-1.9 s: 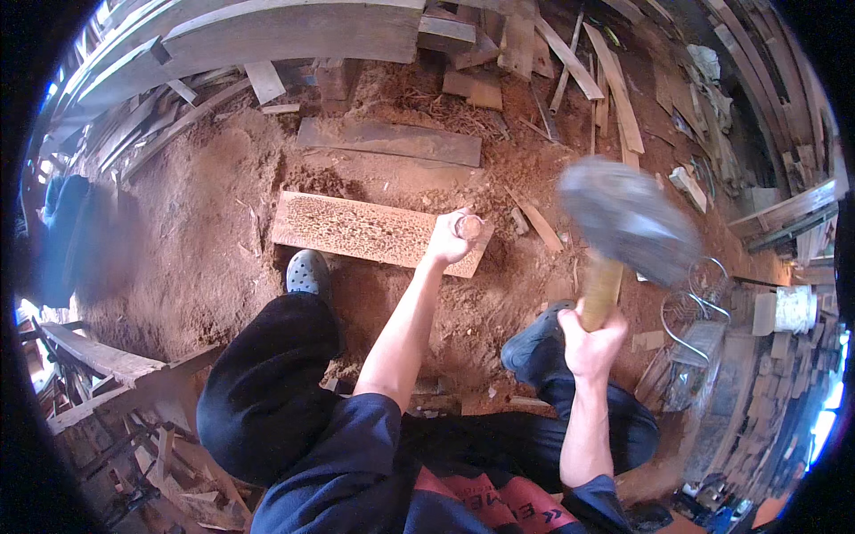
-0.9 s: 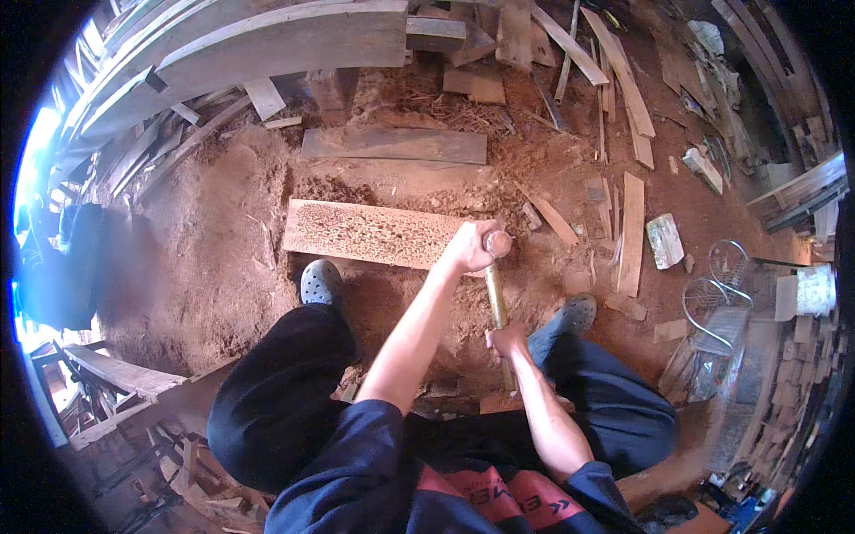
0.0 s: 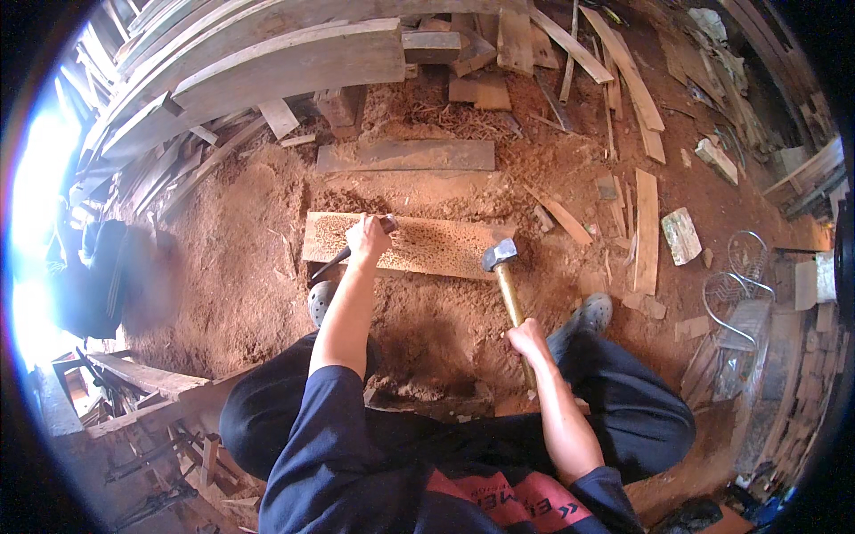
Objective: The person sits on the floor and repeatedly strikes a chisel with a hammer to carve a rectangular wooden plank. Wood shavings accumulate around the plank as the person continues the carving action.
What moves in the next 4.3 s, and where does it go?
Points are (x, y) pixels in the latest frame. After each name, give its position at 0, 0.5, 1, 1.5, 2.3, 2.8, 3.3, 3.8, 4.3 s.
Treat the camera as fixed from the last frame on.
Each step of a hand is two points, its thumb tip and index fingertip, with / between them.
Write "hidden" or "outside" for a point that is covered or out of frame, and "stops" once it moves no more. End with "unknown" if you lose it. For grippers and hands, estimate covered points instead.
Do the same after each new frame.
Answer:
sledge hammer with wooden handle: (506, 284) (507, 282) (504, 284) (500, 284) (502, 286) (505, 286) (501, 287) (608, 214) (492, 215)
chisel with round wooden handle: (355, 246) (344, 239) (338, 249) (373, 211) (391, 225) (372, 212) (387, 230) (405, 229) (404, 229)
carved rectangular wooden plank: (409, 244) (409, 244) (398, 264) stops
left hand: (380, 237)/(372, 225) (375, 235)/(368, 224) (375, 247)/(361, 248) (391, 222)/(380, 206) (420, 225)/(405, 226) (401, 211)/(386, 212) (417, 230)/(401, 228) (424, 231)/(412, 230) (422, 220)/(412, 223)
right hand: (510, 334)/(511, 338) (511, 336)/(515, 339) (515, 339)/(520, 339) (509, 336)/(510, 341) (508, 337)/(510, 343) (509, 335)/(512, 344) (505, 337)/(512, 341) (533, 313)/(552, 304) (506, 303)/(512, 293)

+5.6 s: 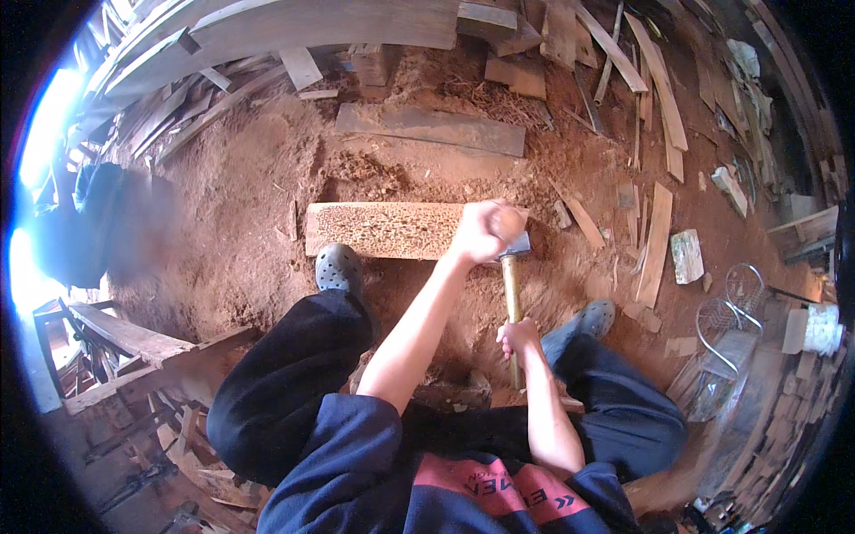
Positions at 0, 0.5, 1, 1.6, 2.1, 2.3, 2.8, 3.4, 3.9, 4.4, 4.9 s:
sledge hammer with wooden handle: (510, 276) (513, 279) (509, 279) (691, 275) (601, 227) (664, 309) (523, 264) (516, 299) (510, 282) stops
chisel with round wooden handle: (500, 224) (425, 218) (428, 227) (455, 236) (459, 238) (465, 237) (439, 224) (502, 263) (439, 208) (440, 197) (431, 198)
left hand: (505, 238)/(510, 220) (451, 230)/(443, 223) (451, 241)/(443, 233) (467, 247)/(462, 240) (468, 249)/(467, 239) (472, 251)/(468, 239) (454, 241)/(450, 227) (518, 274)/(514, 257) (473, 215)/(459, 207) (468, 201)/(453, 195) (466, 202)/(452, 197)
right hand: (499, 332)/(503, 334) (502, 332)/(502, 337) (499, 331)/(498, 335) (579, 324)/(598, 328) (549, 323)/(560, 324) (556, 318)/(565, 322) (518, 328)/(524, 323) (511, 332)/(513, 338) (510, 335)/(509, 340) (506, 337)/(508, 341) (504, 339)/(506, 345)

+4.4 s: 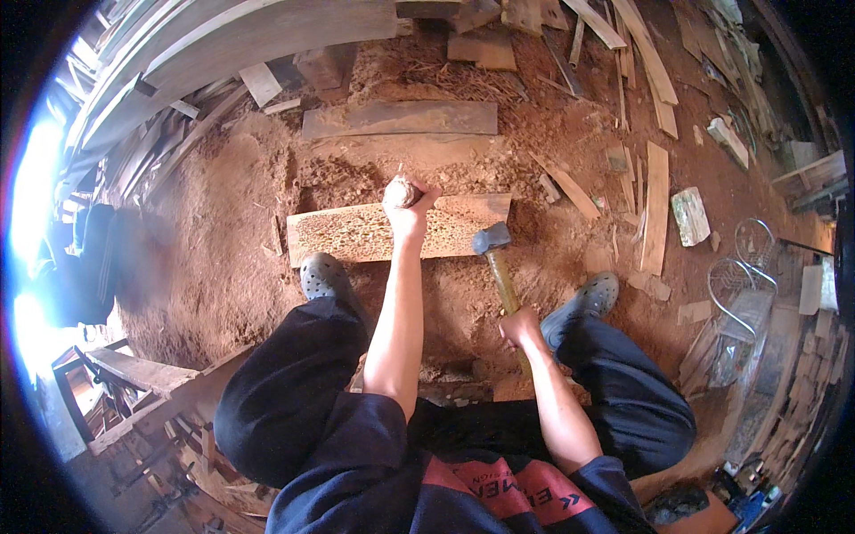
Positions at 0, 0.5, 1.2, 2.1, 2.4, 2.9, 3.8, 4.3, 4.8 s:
sledge hammer with wooden handle: (500, 270) (496, 272) (497, 273) (504, 261) (620, 193) (525, 184) (502, 257) (515, 286) (512, 278)
chisel with round wooden handle: (405, 195) (396, 197) (403, 202) (420, 195) (438, 202) (435, 200) (391, 192) (514, 250) (494, 241)
left hand: (435, 194)/(417, 190) (433, 194)/(418, 193) (438, 200)/(422, 196) (446, 199)/(435, 193) (455, 204)/(449, 196) (446, 201)/(441, 194) (405, 192)/(401, 181) (523, 261)/(523, 242) (510, 244)/(500, 232)
right hand: (503, 324)/(505, 329) (501, 327)/(504, 333) (500, 327)/(502, 334) (498, 322)/(504, 320) (553, 290)/(571, 283) (549, 274)/(557, 268) (515, 308)/(519, 307) (511, 310)/(512, 319) (511, 314)/(513, 320)

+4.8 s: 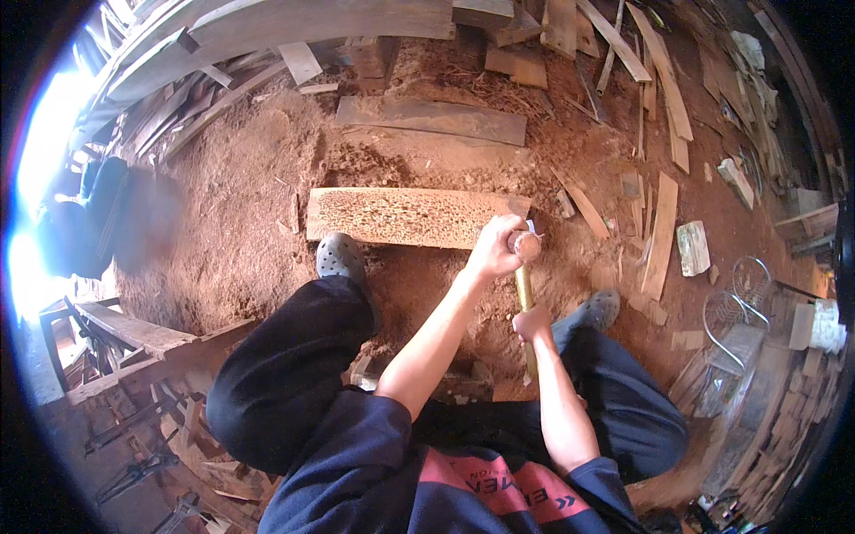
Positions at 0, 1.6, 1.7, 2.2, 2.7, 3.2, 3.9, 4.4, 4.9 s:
sledge hammer with wooden handle: (524, 284) (576, 238) (596, 241) (552, 236) (511, 271) (517, 297) (517, 285) (515, 282) (515, 269)
chisel with round wooden handle: (517, 243) (500, 213) (502, 215) (498, 210) (437, 185) (551, 256) (516, 242) (505, 240) (492, 231)
left hand: (531, 248)/(523, 235) (511, 217)/(505, 211) (512, 215)/(505, 210) (507, 212)/(504, 204) (456, 193)/(444, 180) (555, 267)/(558, 248) (525, 244)/(520, 234) (515, 242)/(509, 233) (506, 238)/(499, 229)
right hand: (518, 319)/(519, 325) (568, 314)/(575, 314) (573, 315)/(581, 316) (530, 310)/(536, 307) (517, 325)/(521, 324) (514, 325)/(516, 335) (514, 329)/(514, 332) (510, 330)/(512, 334) (502, 327)/(511, 327)

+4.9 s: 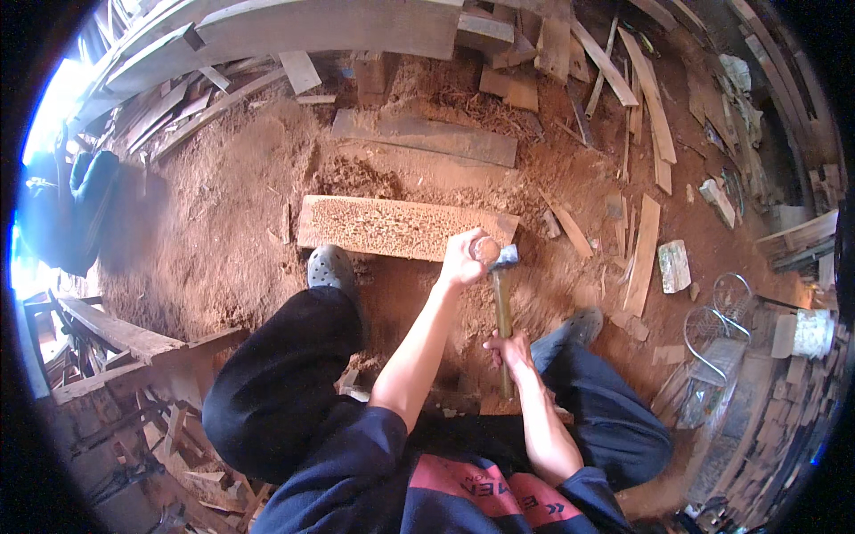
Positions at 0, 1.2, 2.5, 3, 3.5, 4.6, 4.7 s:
sledge hammer with wooden handle: (501, 287) (513, 281) (495, 296) (493, 294) (496, 287) (610, 225) (677, 273)
chisel with round wooden handle: (481, 250) (472, 246) (504, 255) (486, 239) (476, 228) (467, 213) (476, 213)
left hand: (494, 257)/(488, 248) (483, 253)/(478, 246) (518, 265)/(512, 249) (507, 243)/(494, 232) (496, 231)/(482, 225) (479, 224)/(474, 214) (483, 220)/(479, 212)
right hand: (488, 343)/(496, 342) (518, 329)/(525, 332) (494, 346)/(494, 352) (491, 351)/(494, 354) (485, 343)/(492, 344) (559, 310)/(571, 310) (556, 305)/(569, 309)

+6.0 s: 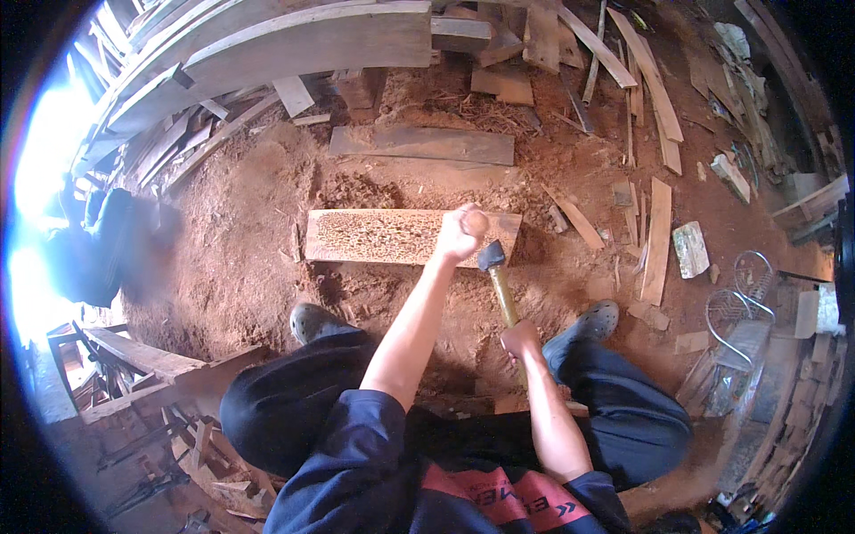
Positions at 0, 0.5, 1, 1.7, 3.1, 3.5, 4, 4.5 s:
chisel with round wooden handle: (472, 224) (488, 248) (327, 222) (302, 235) (323, 213) (404, 189) (449, 228) (418, 238)
left hand: (474, 228)/(473, 220) (490, 251)/(491, 240) (351, 206)/(343, 203) (316, 247)/(310, 252) (343, 198)/(327, 196) (439, 176)/(419, 166) (482, 235)/(464, 230) (453, 245)/(439, 242)

